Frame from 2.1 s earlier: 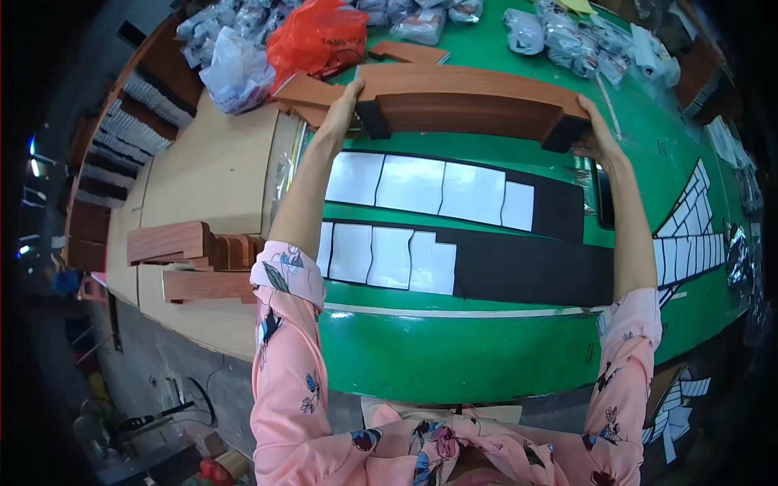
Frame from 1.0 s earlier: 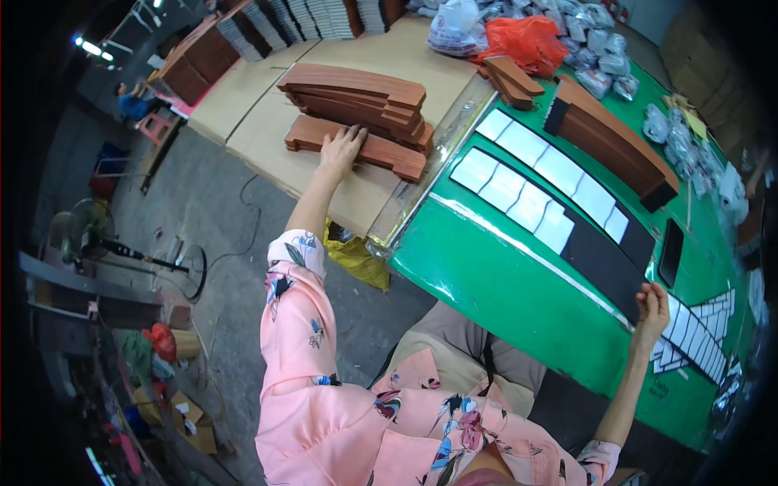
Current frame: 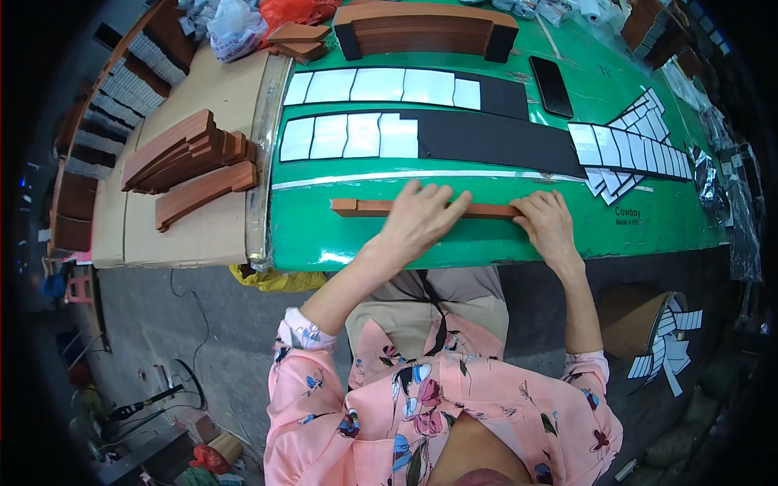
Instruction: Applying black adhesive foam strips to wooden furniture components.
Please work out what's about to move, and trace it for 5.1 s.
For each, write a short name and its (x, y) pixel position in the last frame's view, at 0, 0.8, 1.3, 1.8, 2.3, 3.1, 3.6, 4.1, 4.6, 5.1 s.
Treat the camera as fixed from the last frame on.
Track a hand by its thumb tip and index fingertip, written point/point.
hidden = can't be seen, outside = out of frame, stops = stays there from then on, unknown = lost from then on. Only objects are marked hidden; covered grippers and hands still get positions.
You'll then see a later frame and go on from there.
curved wooden board: (438, 210) (463, 214) (465, 211) (456, 212) (440, 210) (441, 211) (458, 206) (447, 209) stops
small black foam pad: hidden (415, 116) (431, 97) (400, 207) (384, 223) (381, 225) (390, 225) (358, 224) (349, 227) (348, 235)
left hand: (439, 218)/(462, 193) (392, 243)/(383, 224) (392, 236)/(382, 218) (391, 234)/(381, 217) (390, 233)/(379, 217) (393, 234)/(381, 217) (388, 234)/(386, 223) (350, 231)/(349, 221) (468, 237)/(478, 218) (468, 233)/(478, 219)
right hand: (517, 221)/(517, 203) (424, 121)/(423, 117) (436, 98)/(437, 104) (403, 213)/(394, 202) (392, 231)/(387, 213) (391, 231)/(386, 215) (408, 236)/(394, 221) (480, 151)/(473, 143) (477, 86)/(475, 83) (478, 74)/(477, 74)

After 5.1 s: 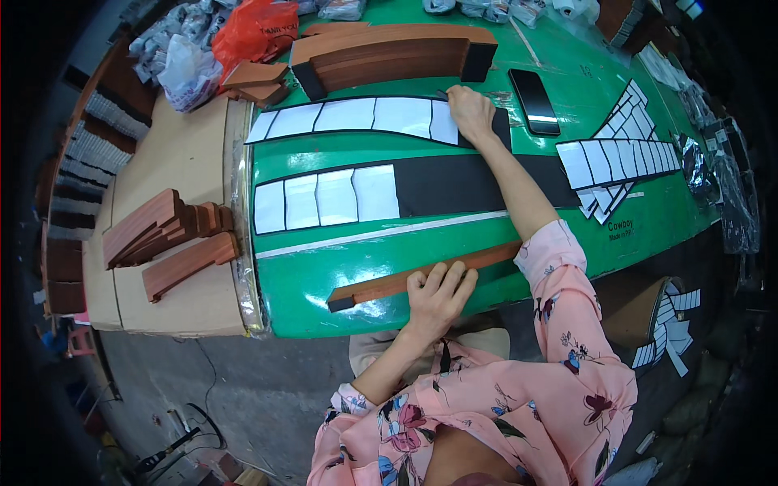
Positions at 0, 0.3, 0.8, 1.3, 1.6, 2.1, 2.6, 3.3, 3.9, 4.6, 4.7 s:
curved wooden board: (435, 273) (445, 267) (434, 267) (425, 268) (423, 268) (424, 269) (425, 269) (412, 255) (419, 234) (407, 235) (406, 240)
curved wooden board: (188, 262) (188, 262) (188, 262) (188, 262) (188, 262) (188, 262) (188, 262) (188, 262) (186, 261) (276, 308) (295, 309)
small black foam pad: (340, 304) (337, 293) (310, 269) (312, 275) (311, 275) (311, 277) (312, 278) (304, 251) (327, 210) (323, 222) (323, 226)
black foam strip: (445, 95) (488, 96) (533, 260) (518, 263) (514, 265) (513, 265) (520, 264) (523, 247) (515, 221) hidden hidden
left hand: (461, 284)/(470, 271) (458, 276)/(468, 263) (480, 287)/(487, 264) (501, 272)/(500, 260) (501, 272)/(499, 260) unknown
right hand: (454, 95)/(453, 95) (494, 93)/(482, 98) (541, 268)/(536, 254) (523, 271)/(526, 256) (522, 271)/(523, 257) (521, 272)/(522, 257) (523, 271)/(527, 252) (529, 250)/(527, 240) (530, 225)/(529, 219) (481, 251)/(480, 221) (481, 255)/(480, 225)

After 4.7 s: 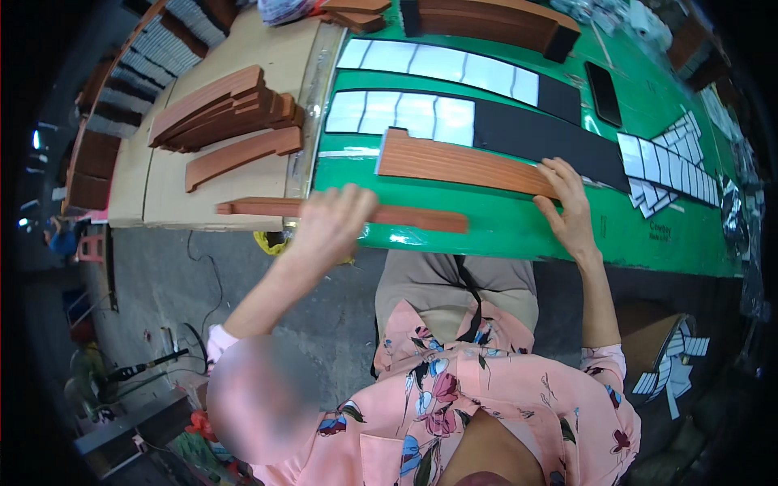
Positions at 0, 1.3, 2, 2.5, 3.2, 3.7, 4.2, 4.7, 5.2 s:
curved wooden board: (343, 211) (508, 220) stops
black foam strip: hidden hidden hidden (539, 106) (545, 109) (563, 113) (499, 181) (494, 203) (451, 226)
left hand: (343, 211)/(354, 201) (446, 165)/(453, 144) (347, 112)/(351, 110) (469, 148)/(473, 142) (518, 138)/(508, 113) (526, 107)/(527, 82) (490, 201)/(495, 164) (470, 219)/(479, 212) (426, 252)/(397, 211)
right hand: (535, 199)/(539, 169) (503, 120)/(496, 111) (491, 131)/(487, 121) (535, 102)/(529, 96) (541, 118)/(540, 104) (577, 102)/(571, 89) (519, 163)/(516, 155) (492, 209)/(485, 197) (572, 217)/(571, 203)

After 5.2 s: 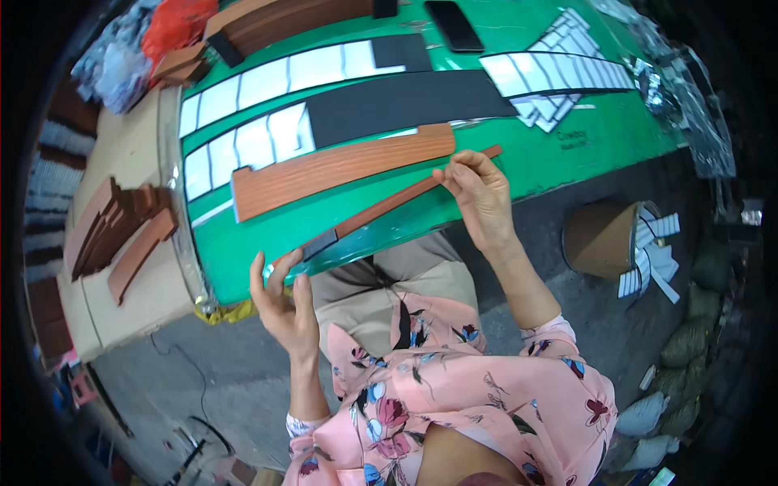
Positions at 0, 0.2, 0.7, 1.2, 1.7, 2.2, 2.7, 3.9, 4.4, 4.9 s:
curved wooden board: (387, 204) (387, 204) (387, 204) (387, 203) (348, 215) stops
black foam strip: (319, 243) (337, 230) (383, 220) (535, 137) (503, 160) (449, 213) (446, 234) (454, 176) (446, 178) (446, 178)
left hand: (308, 278)/(260, 254) (321, 272)/(266, 242) (368, 289)/(312, 239) (280, 270)/(255, 253) (232, 278)/(202, 266) (436, 222)/(404, 175) (433, 242)/(419, 196) (431, 193)/(421, 153) stops
right hand: (450, 176)/(443, 161) (400, 223)/(389, 206) (387, 226)/(374, 212) (538, 143)/(531, 134) (506, 163)/(496, 154) (454, 224)/(448, 200) (456, 240)/(448, 225) (467, 183)/(462, 165) (461, 182)/(455, 167) (461, 182)/(456, 167)

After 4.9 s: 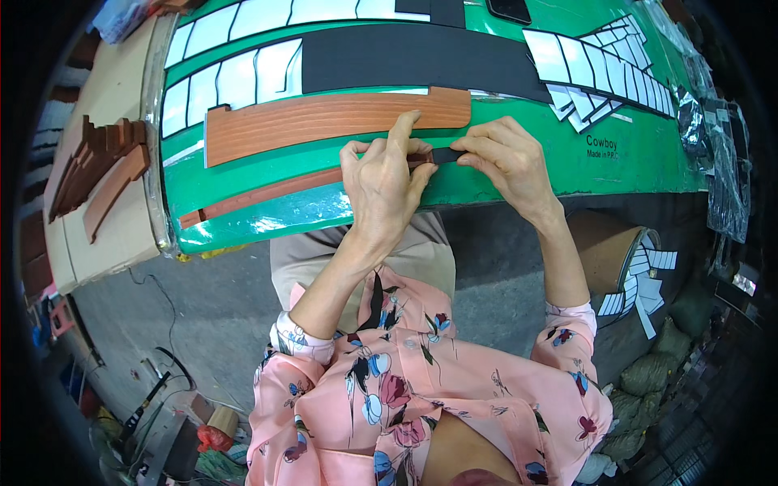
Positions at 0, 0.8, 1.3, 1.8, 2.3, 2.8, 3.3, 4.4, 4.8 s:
curved wooden board: (322, 177) (323, 176) (322, 176) (322, 176) (322, 176) (325, 174) (326, 174) (328, 174) (356, 166)
black foam strip: (447, 154) (446, 156) (445, 156) (446, 155) (448, 155) (453, 154) (454, 155) (461, 155) (488, 142)
left hand: (427, 168)/(417, 115) (429, 166)/(433, 152) (429, 166)/(432, 142) (428, 166)/(429, 133) (430, 165)/(434, 150) (434, 168)/(436, 151) (433, 166)/(434, 151) (307, 210)/(282, 184) (247, 203)/(224, 189)
right hand: (465, 162)/(462, 144) (463, 163)/(461, 144) (465, 162)/(464, 143) (463, 162)/(463, 144) (461, 164)/(460, 144) (471, 162)/(473, 144) (473, 161)/(478, 146) (461, 161)/(470, 142) (505, 148)/(503, 131)

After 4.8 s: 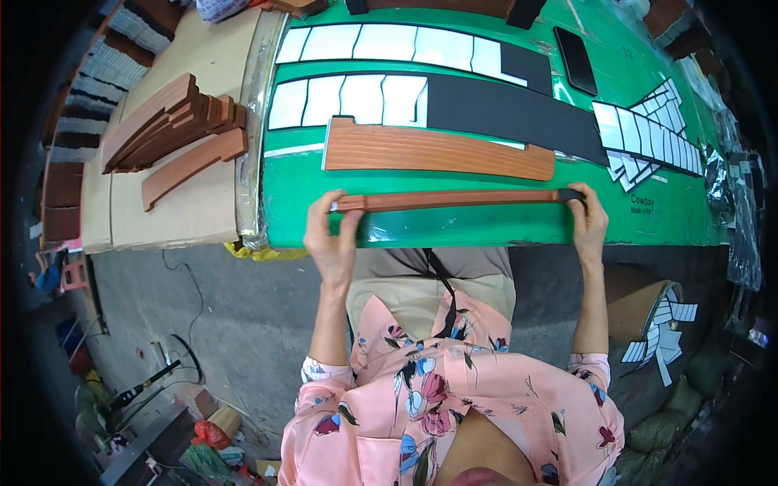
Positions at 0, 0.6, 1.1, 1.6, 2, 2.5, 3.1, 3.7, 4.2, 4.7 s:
curved wooden board: (456, 198) (493, 193) (492, 191) (492, 189) (491, 189) (490, 190) (486, 195) (485, 195) (484, 195) (493, 191)
black foam strip: (570, 194) (582, 185) (593, 177) (591, 182) (591, 185) (590, 188) (575, 187) (572, 186) (569, 186) (582, 186)
small black foam pad: hidden (442, 123) (455, 120) (446, 118) (453, 119) (466, 89) (418, 203) (412, 203) stops
left hand: (356, 210)/(338, 192) (417, 212)/(396, 184) (419, 210)/(398, 185) (415, 200)/(398, 179) unknown
right hand: (573, 201)/(574, 187) (455, 126)/(436, 120) (450, 136)/(444, 118) (452, 125)/(441, 108) (451, 130)/(449, 114) (466, 99)/(459, 92) (426, 213)/(424, 194) (422, 215)/(419, 195) (422, 214)/(419, 196) (436, 217)/(424, 201)

